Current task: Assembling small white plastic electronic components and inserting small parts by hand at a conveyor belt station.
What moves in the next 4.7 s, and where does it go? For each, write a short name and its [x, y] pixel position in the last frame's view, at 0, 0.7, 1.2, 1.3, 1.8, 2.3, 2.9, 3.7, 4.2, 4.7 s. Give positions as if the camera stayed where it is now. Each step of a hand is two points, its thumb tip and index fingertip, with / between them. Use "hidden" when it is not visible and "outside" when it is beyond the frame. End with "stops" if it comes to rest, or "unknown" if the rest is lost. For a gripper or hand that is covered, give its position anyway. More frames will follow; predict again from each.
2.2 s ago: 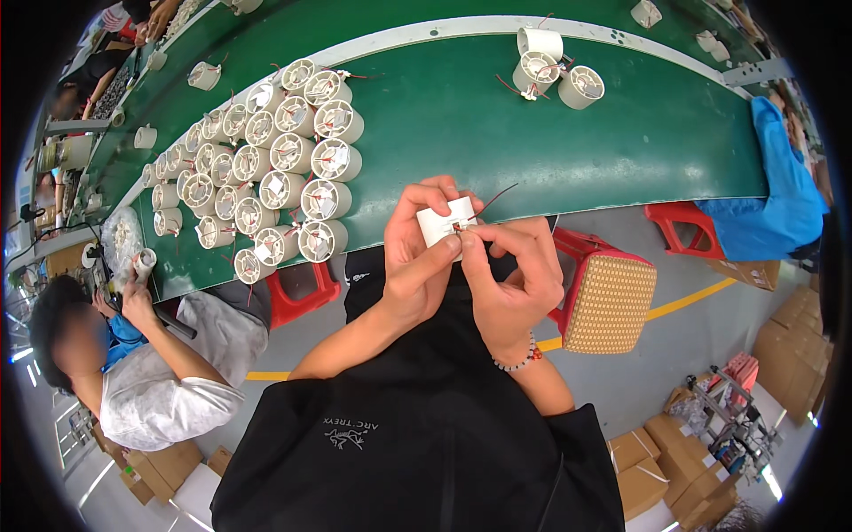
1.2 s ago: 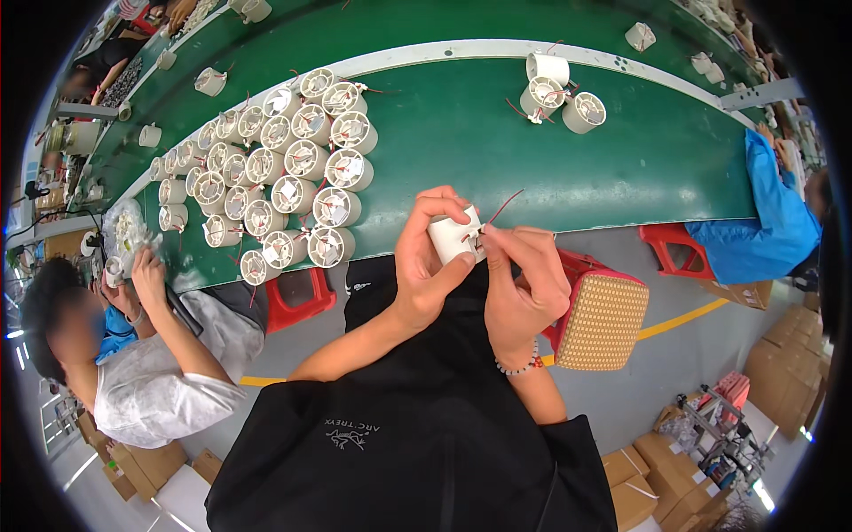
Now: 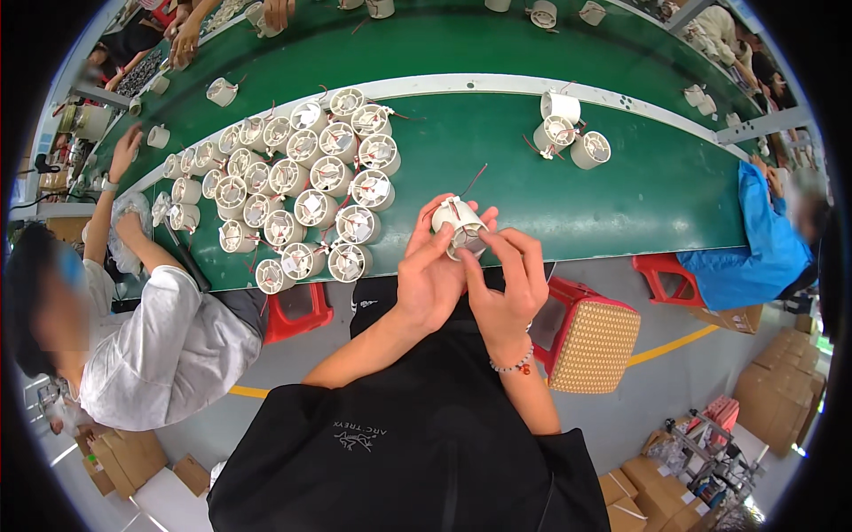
white cylindrical plastic housing with wires: [459, 226] [456, 216] [456, 177] [436, 128] [301, 63] [279, 69] [252, 77] stops
white cylindrical plastic housing with wires: hidden hidden [362, 4] [362, 4] [362, 4] [349, 11] [494, 157] stops
white cylindrical plastic housing with wires: [543, 15] [543, 15] [543, 15] [543, 15] [543, 15] [543, 15] [543, 15] [480, 15] [482, 14] [494, 51]
left hand: [447, 223]/[453, 193] [445, 217]/[452, 190] [465, 188]/[455, 154] [441, 138]/[437, 111] [300, 62]/[295, 60] [349, 27]/[346, 10] [488, 41]/[489, 30] [451, 32]/[450, 29] [460, 28]/[460, 34] [447, 39]/[446, 47]
right hand: [470, 248]/[489, 235] [461, 246]/[481, 240] [496, 246]/[505, 225] [528, 236]/[530, 216] [532, 240]/[526, 223] [524, 243]/[515, 231] [512, 254]/[506, 244] [510, 93]/[500, 88] [478, 37]/[475, 12] [484, 72]/[484, 55]

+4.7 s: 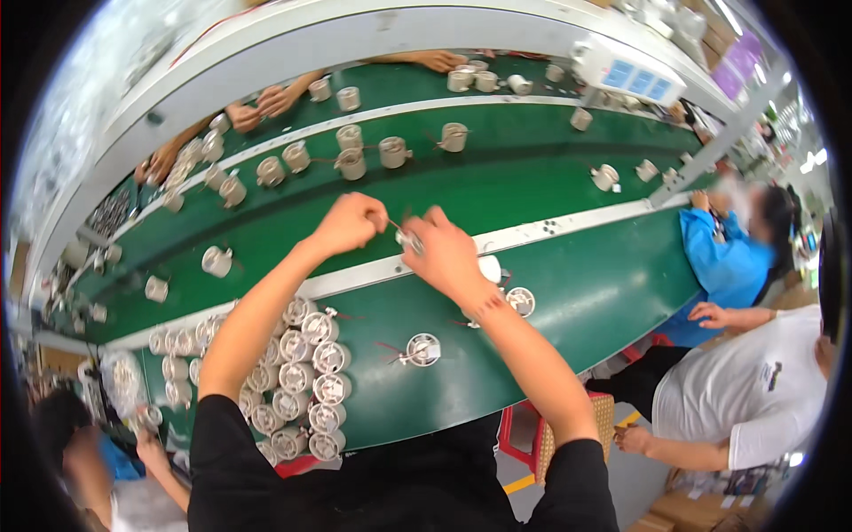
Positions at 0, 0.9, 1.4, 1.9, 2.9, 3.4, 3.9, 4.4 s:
white cylindrical plastic housing with wires: [411, 241] [385, 290] [389, 342] stops
white cylindrical plastic housing with wires: [393, 152] [392, 155] [376, 160] [381, 189] [410, 309] stops
white cylindrical plastic housing with wires: [454, 137] [454, 137] [454, 137] [454, 137] [420, 151] [444, 285] [439, 300] [439, 300]
white cylindrical plastic housing with wires: [350, 164] [350, 164] [350, 164] [350, 164] [322, 147] [364, 219] [406, 422] [425, 481]
left hand: [373, 219]/[373, 227] [384, 313]/[401, 284] [351, 249]/[376, 231] [379, 203]/[387, 179] [317, 173]/[319, 143] [373, 234]/[366, 212] [429, 423]/[416, 388] [420, 445]/[438, 431]
right hand: [410, 251]/[407, 232] [397, 163]/[404, 134] [402, 179]/[407, 168] [398, 196]/[405, 199] [428, 165]/[418, 145] [460, 295]/[439, 276] [419, 402]/[414, 392] [431, 436]/[423, 425]

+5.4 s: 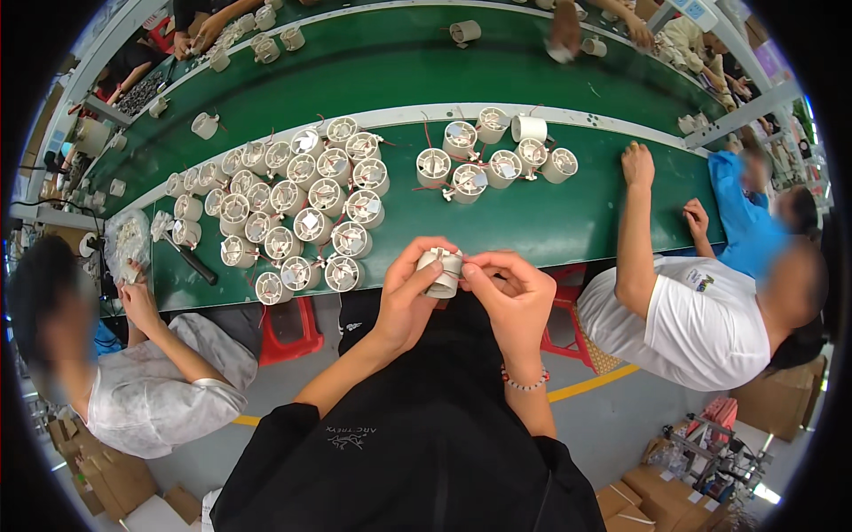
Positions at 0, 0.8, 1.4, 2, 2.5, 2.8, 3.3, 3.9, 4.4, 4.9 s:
white cylindrical plastic housing with wires: [441, 273] [434, 256] [440, 254] [443, 250] [451, 250] [444, 247] stops
left hand: [435, 261]/[451, 248] [433, 263]/[448, 242] [433, 267]/[451, 246] [437, 271]/[442, 238] [433, 281]/[436, 251] [430, 275]/[424, 246] [438, 276]/[435, 246] [448, 270]/[447, 240] [454, 259]/[451, 232] [451, 257]/[450, 224]
right hand: [466, 268]/[471, 260] [445, 262]/[458, 266] [445, 264]/[457, 263] [449, 262]/[461, 259] [440, 273]/[454, 272] [447, 274]/[449, 262] [458, 273]/[459, 256] [465, 259]/[471, 247] [467, 248]/[475, 232] [465, 246]/[460, 235]

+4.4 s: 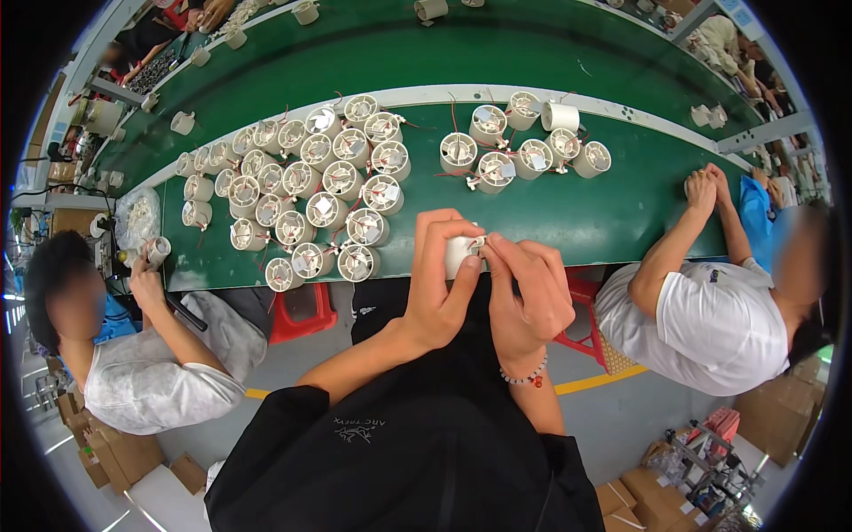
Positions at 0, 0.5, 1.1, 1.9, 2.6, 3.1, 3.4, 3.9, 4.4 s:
white cylindrical plastic housing with wires: [458, 153] [458, 153] [458, 153] [458, 153] [458, 153] [458, 153] [458, 153] [443, 171] [458, 249]
white cylindrical plastic housing with wires: [465, 255] [466, 249] [451, 234] [441, 227] [359, 50] [298, 64] stops
left hand: [475, 257]/[474, 228] [472, 251]/[473, 217] [450, 213]/[452, 196] [433, 211]/[432, 196] [359, 55]/[354, 53] [343, 78]/[333, 58] [452, 182]/[437, 152] [461, 198]/[440, 149] [456, 248]/[460, 216]
right hand: [490, 246]/[500, 232] [488, 243]/[484, 231] [474, 240]/[481, 239] [463, 241]/[473, 228] [509, 224]/[501, 205] [469, 125]/[478, 130] [444, 117]/[451, 119] [485, 123]/[475, 115] [500, 238]/[499, 228]

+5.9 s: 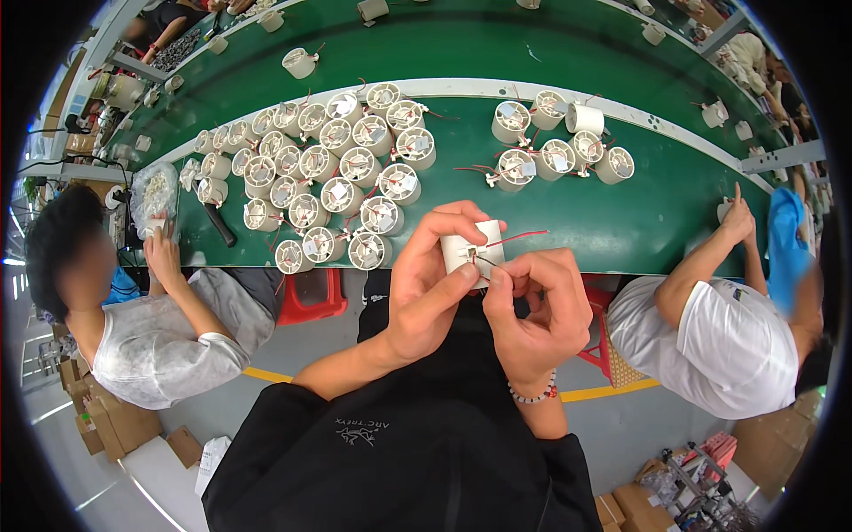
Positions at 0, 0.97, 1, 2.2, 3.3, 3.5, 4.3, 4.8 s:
white cylindrical plastic housing with wires: [473, 250] [483, 257] [482, 258] [465, 252] [466, 240] [462, 228] [462, 232] [465, 221]
left hand: [473, 272]/[476, 236] [483, 280]/[479, 236] [482, 280]/[479, 236] [480, 260]/[474, 215] [479, 240]/[484, 202] [465, 215]/[468, 189] [460, 224]/[458, 194] [456, 211]/[453, 185]
right hand: [494, 268]/[511, 263] [493, 271]/[508, 268] [493, 272]/[507, 269] [503, 256]/[502, 247] [485, 227]/[483, 213] [497, 234]/[508, 224] [484, 251]/[488, 241] [487, 241]/[502, 225]

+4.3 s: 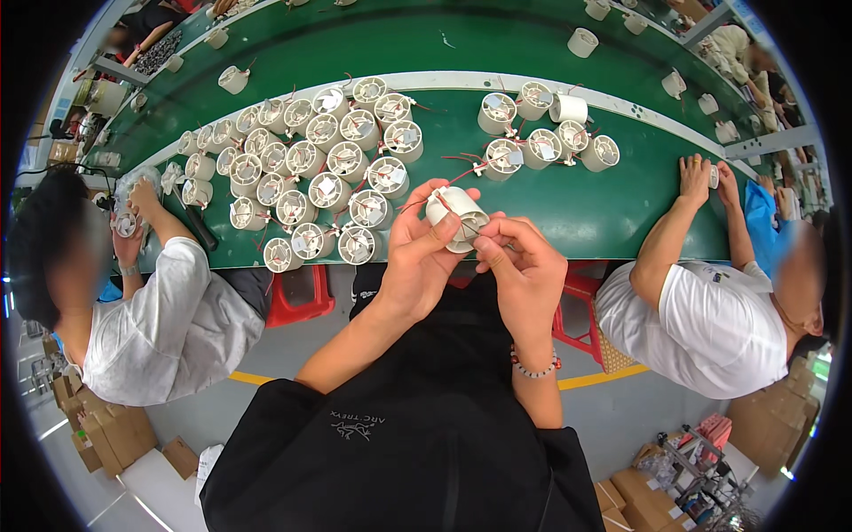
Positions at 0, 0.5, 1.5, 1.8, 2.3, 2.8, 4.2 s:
white cylindrical plastic housing with wires: [502, 158] [502, 158] [502, 158] [502, 158] [480, 169] [485, 236] [466, 278]
white cylindrical plastic housing with wires: [457, 218] [460, 206] [402, 50] [342, 38] [322, 38] stops
left hand: [451, 212]/[448, 184] [448, 199]/[443, 175] [400, 53]/[398, 34] [339, 35]/[330, 25] [490, 242]/[483, 212] [503, 261]/[493, 212] [477, 290]/[491, 262]
right hand: [475, 240]/[480, 230] [478, 229]/[493, 212] [529, 234]/[533, 214] [521, 221]/[525, 201] [483, 172]/[483, 170] [515, 225]/[507, 225] [501, 276]/[501, 270]

